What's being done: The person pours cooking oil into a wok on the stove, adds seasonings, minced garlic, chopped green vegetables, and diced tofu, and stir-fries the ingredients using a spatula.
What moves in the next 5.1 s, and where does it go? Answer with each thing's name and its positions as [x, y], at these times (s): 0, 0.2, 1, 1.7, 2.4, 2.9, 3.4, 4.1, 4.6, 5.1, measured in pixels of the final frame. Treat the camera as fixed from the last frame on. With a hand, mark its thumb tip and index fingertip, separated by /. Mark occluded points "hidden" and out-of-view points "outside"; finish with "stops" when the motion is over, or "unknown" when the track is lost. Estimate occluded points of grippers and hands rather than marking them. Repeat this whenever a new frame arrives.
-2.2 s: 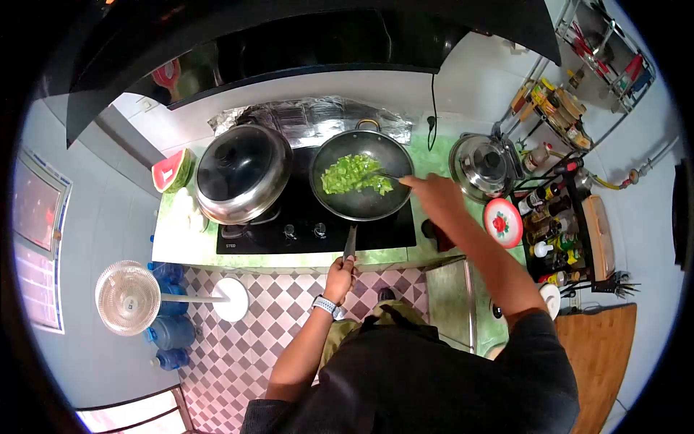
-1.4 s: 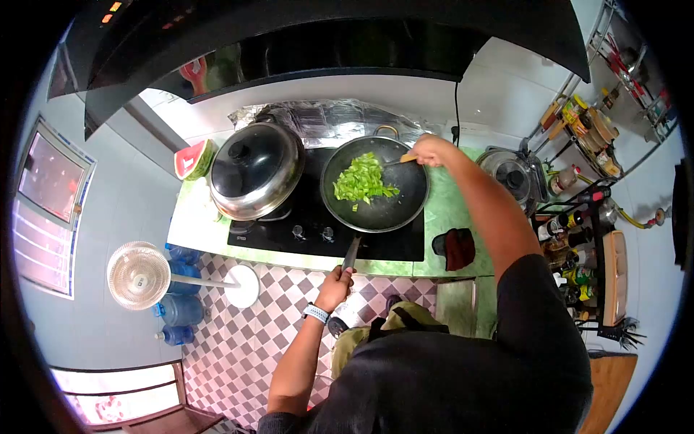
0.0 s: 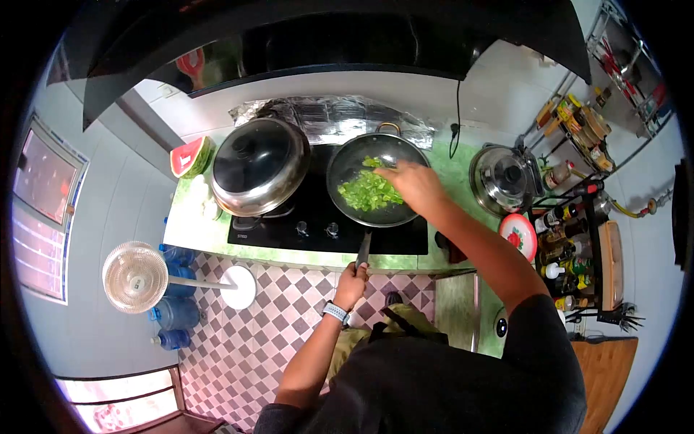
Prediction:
metal spatula with wooden handle: [376, 170] [383, 189] [399, 194] [423, 161] [417, 187] [433, 174] [390, 176] [374, 176] [385, 226] [372, 219]
right hand: [403, 182]/[382, 173] [413, 195]/[398, 187] [426, 207]/[410, 200] [441, 151]/[440, 153] [453, 205]/[436, 191] [448, 172]/[447, 169] [403, 177]/[405, 178] [399, 184]/[380, 176] [414, 238]/[403, 225] [396, 241]/[385, 224]

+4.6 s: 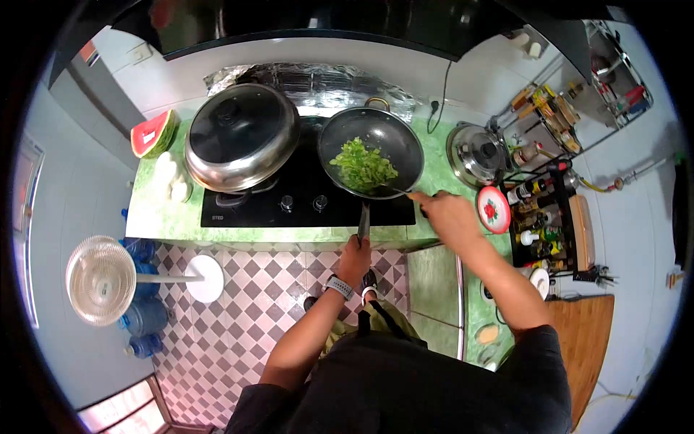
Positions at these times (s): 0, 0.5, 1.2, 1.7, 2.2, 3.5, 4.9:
black wok with long handle: [371, 153] [375, 155] [380, 156] [381, 151] [375, 149] [372, 152] [408, 178]
metal spatula with wooden handle: [401, 191] [382, 185] [434, 147] [396, 149] [403, 177] [372, 150] [372, 210]
large yellow bowl: hidden [535, 353] [535, 353] [535, 353] [535, 353] [535, 353] [532, 373]
left hand: [365, 239]/[363, 245] [367, 240]/[359, 237] [362, 238]/[356, 244] [361, 234]/[354, 242] [364, 233]/[358, 241] [355, 242]/[346, 233] [354, 226]/[355, 232]
right hand: [432, 201]/[419, 190] [407, 207]/[395, 191] [442, 143]/[444, 145] [411, 153]/[404, 149] [432, 182]/[418, 173] [398, 163]/[380, 151] [499, 385]/[494, 382]

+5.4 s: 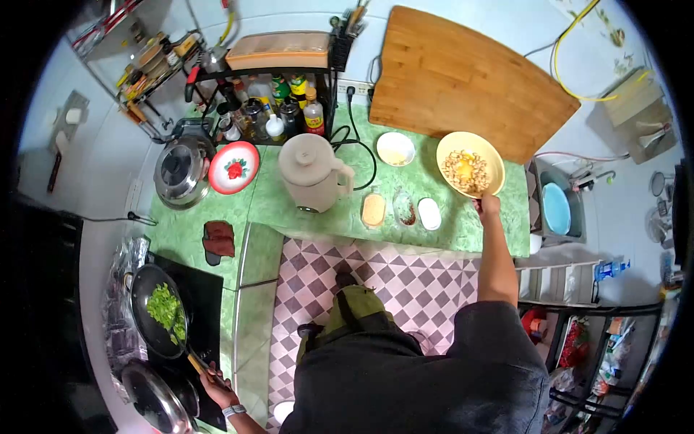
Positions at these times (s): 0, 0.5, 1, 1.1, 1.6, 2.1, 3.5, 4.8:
black wok with long handle: [159, 310] [152, 323] [148, 337] [148, 337] [150, 334] [149, 337] [164, 315] [151, 337]
metal spatula with wooden handle: [189, 352] [185, 352] [182, 358] [181, 358] [179, 353] [180, 355] [187, 355] [169, 354]
large yellow bowl: [471, 165] [398, 98] [116, 305] [110, 321] [106, 365] [105, 373] [473, 94] [443, 313]
right hand: [482, 190]/[476, 192] [464, 139]/[456, 154] [133, 255]/[147, 243] [124, 263]/[134, 251] [116, 293]/[113, 288] [111, 298]/[103, 293] [508, 141]/[505, 151] [185, 363]/[200, 358]

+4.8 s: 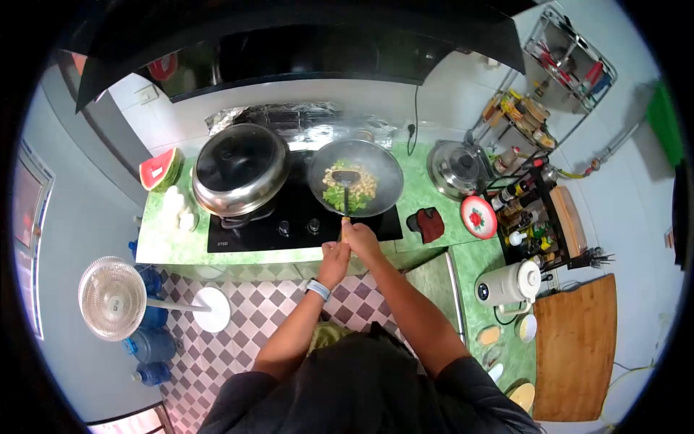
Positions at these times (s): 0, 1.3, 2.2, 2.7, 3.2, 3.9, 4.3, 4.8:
metal spatula with wooden handle: [346, 202] [405, 158] [386, 180] [387, 167] [372, 163] [372, 184] [387, 148] [377, 174]
right hand: [345, 223]/[352, 238] [412, 157]/[422, 157] [414, 190]/[414, 191] [406, 175]/[414, 176] [381, 163]/[389, 165] [391, 189]/[396, 190] [389, 146]/[398, 144] [405, 178]/[401, 174]

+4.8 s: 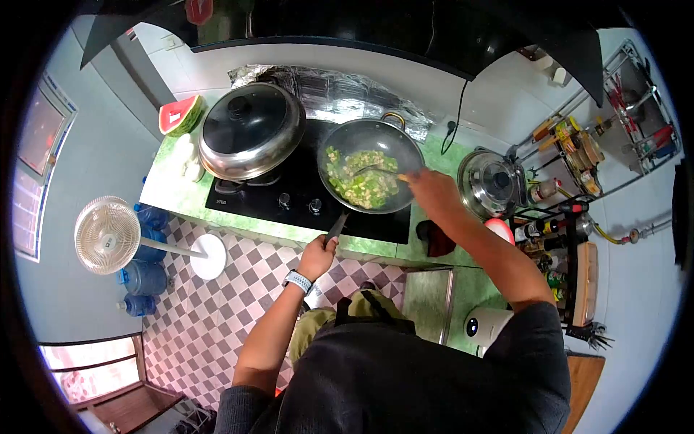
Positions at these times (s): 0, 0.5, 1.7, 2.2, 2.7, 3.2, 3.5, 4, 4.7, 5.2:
metal spatula with wooden handle: [388, 173] [391, 177] [385, 187] [385, 177] [363, 155] [369, 177] [364, 147] [388, 206] [405, 160] [399, 153]
left hand: [335, 239]/[331, 248] [338, 240]/[332, 247] [340, 243]/[336, 249] [341, 242]/[336, 249] [343, 243]/[338, 253] [345, 247]/[347, 251] [348, 247]/[349, 253] [349, 247]/[351, 252] [346, 246]/[347, 253] [343, 248]/[341, 254]
right hand: [420, 185]/[417, 180] [416, 192]/[422, 193] [411, 195]/[411, 189] [403, 181]/[405, 185] [388, 162]/[385, 156] [395, 179]/[388, 173] [386, 157]/[382, 149] [411, 210]/[405, 202] [434, 174]/[435, 169] [413, 154]/[415, 161]

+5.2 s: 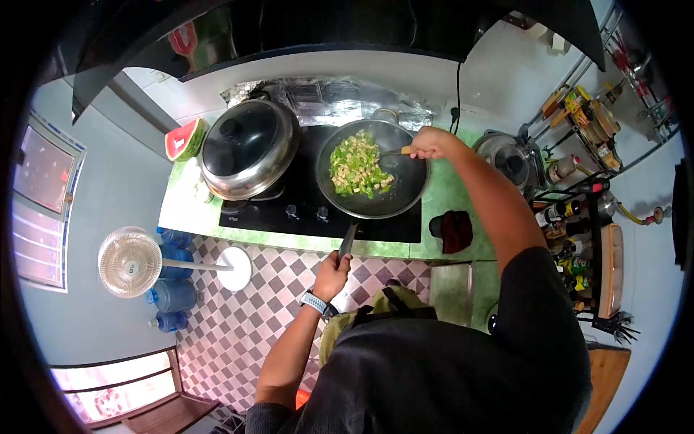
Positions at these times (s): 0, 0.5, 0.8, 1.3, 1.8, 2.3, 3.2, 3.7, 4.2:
metal spatula with wooden handle: [396, 152] [391, 181] [365, 203] [406, 150] [391, 137] [353, 158] [384, 201] [410, 185] [425, 156]
right hand: [411, 151]/[415, 158] [423, 201]/[421, 191] [389, 210]/[395, 205] [426, 154]/[427, 159] [397, 145]/[408, 149] [368, 165]/[366, 159] [413, 209]/[414, 206] [436, 189]/[440, 187] [443, 150]/[448, 152]

